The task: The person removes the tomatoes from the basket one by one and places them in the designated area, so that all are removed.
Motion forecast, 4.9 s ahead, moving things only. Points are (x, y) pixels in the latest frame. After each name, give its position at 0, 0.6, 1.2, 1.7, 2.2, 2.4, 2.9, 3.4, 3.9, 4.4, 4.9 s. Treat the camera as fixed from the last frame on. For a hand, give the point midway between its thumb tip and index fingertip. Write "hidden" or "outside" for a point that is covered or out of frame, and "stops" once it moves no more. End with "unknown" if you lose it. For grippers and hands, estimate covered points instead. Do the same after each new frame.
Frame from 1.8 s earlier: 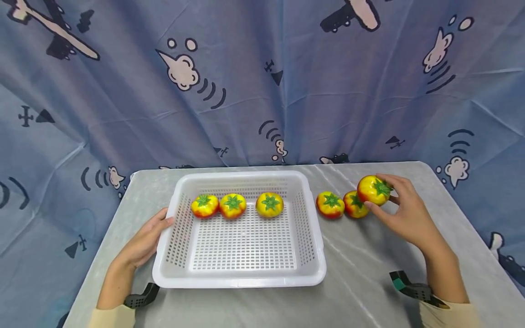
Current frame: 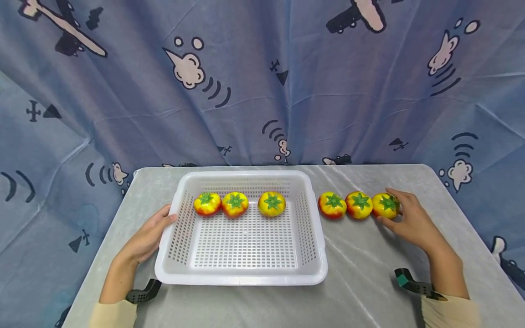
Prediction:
right hand: (388, 205) (387, 204) (388, 201) (388, 198) (385, 196) (379, 198) (359, 197) (332, 199) (305, 197) (283, 198) (271, 208)

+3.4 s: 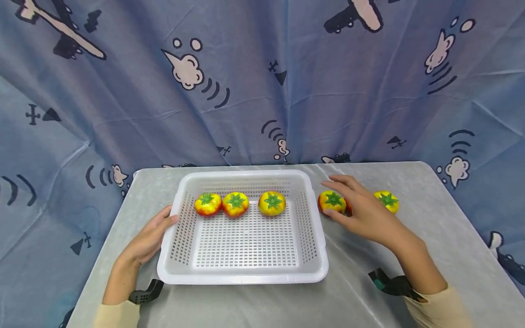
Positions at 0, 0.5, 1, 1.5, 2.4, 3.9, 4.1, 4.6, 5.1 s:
yellow-red tomato: (272, 203) (272, 203) (272, 203) (271, 205) (268, 208) (275, 202) (282, 200) (304, 199) (318, 202)
right hand: (332, 198) (305, 196) (283, 198) (272, 208) (273, 208) (279, 203) (287, 203) (309, 201) (323, 204)

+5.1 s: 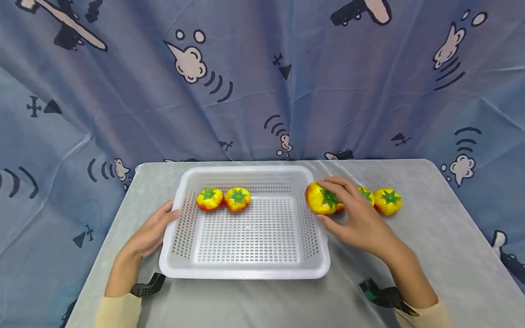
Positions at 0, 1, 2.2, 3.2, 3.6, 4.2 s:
yellow-red tomato: (322, 199) (342, 215) (341, 227) (338, 229) (349, 228) (349, 228)
right hand: (327, 201) (345, 217) (343, 228) (345, 229) (352, 233) (351, 233)

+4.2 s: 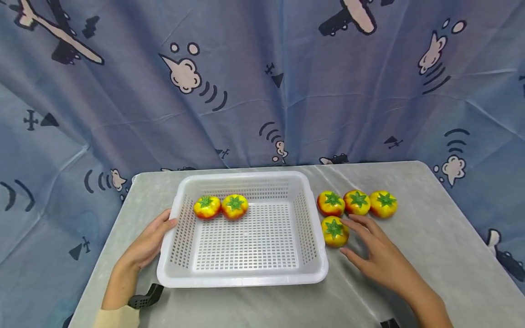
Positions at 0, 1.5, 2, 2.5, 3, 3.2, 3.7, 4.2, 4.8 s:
yellow-red tomato: (235, 207) (235, 207) (235, 207) (235, 207) (234, 208) (233, 210) (236, 212) (239, 213) (245, 212)
right hand: (347, 235) (296, 204) (268, 205) (244, 207) (239, 210) (238, 211) (238, 214) (242, 214) (248, 214)

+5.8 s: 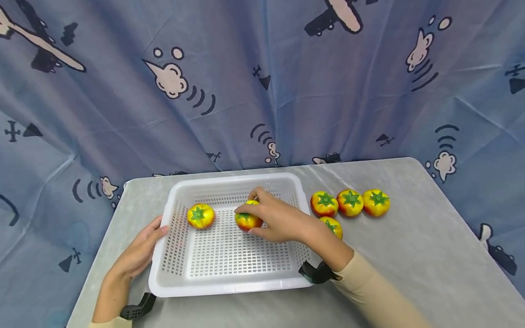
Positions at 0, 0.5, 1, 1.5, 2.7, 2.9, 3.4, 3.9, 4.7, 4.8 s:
yellow-red tomato: (249, 216) (259, 214) (283, 209) (305, 208) (353, 219) (354, 221) (354, 227) (355, 233) stops
right hand: (252, 224) (263, 220) (286, 213) (308, 212) (357, 221) (359, 222) (362, 228) stops

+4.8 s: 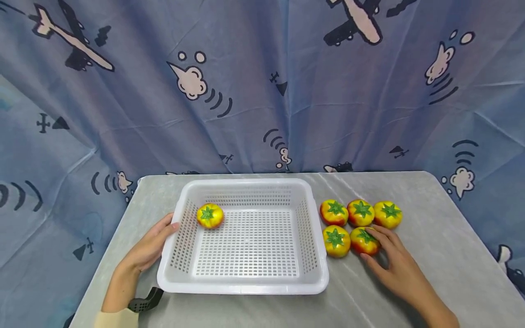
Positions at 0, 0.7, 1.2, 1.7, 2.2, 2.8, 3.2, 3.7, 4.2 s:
right hand: (371, 242) (372, 239) (350, 235) (308, 221) (280, 214) (248, 212) (234, 213) (223, 219) (216, 221)

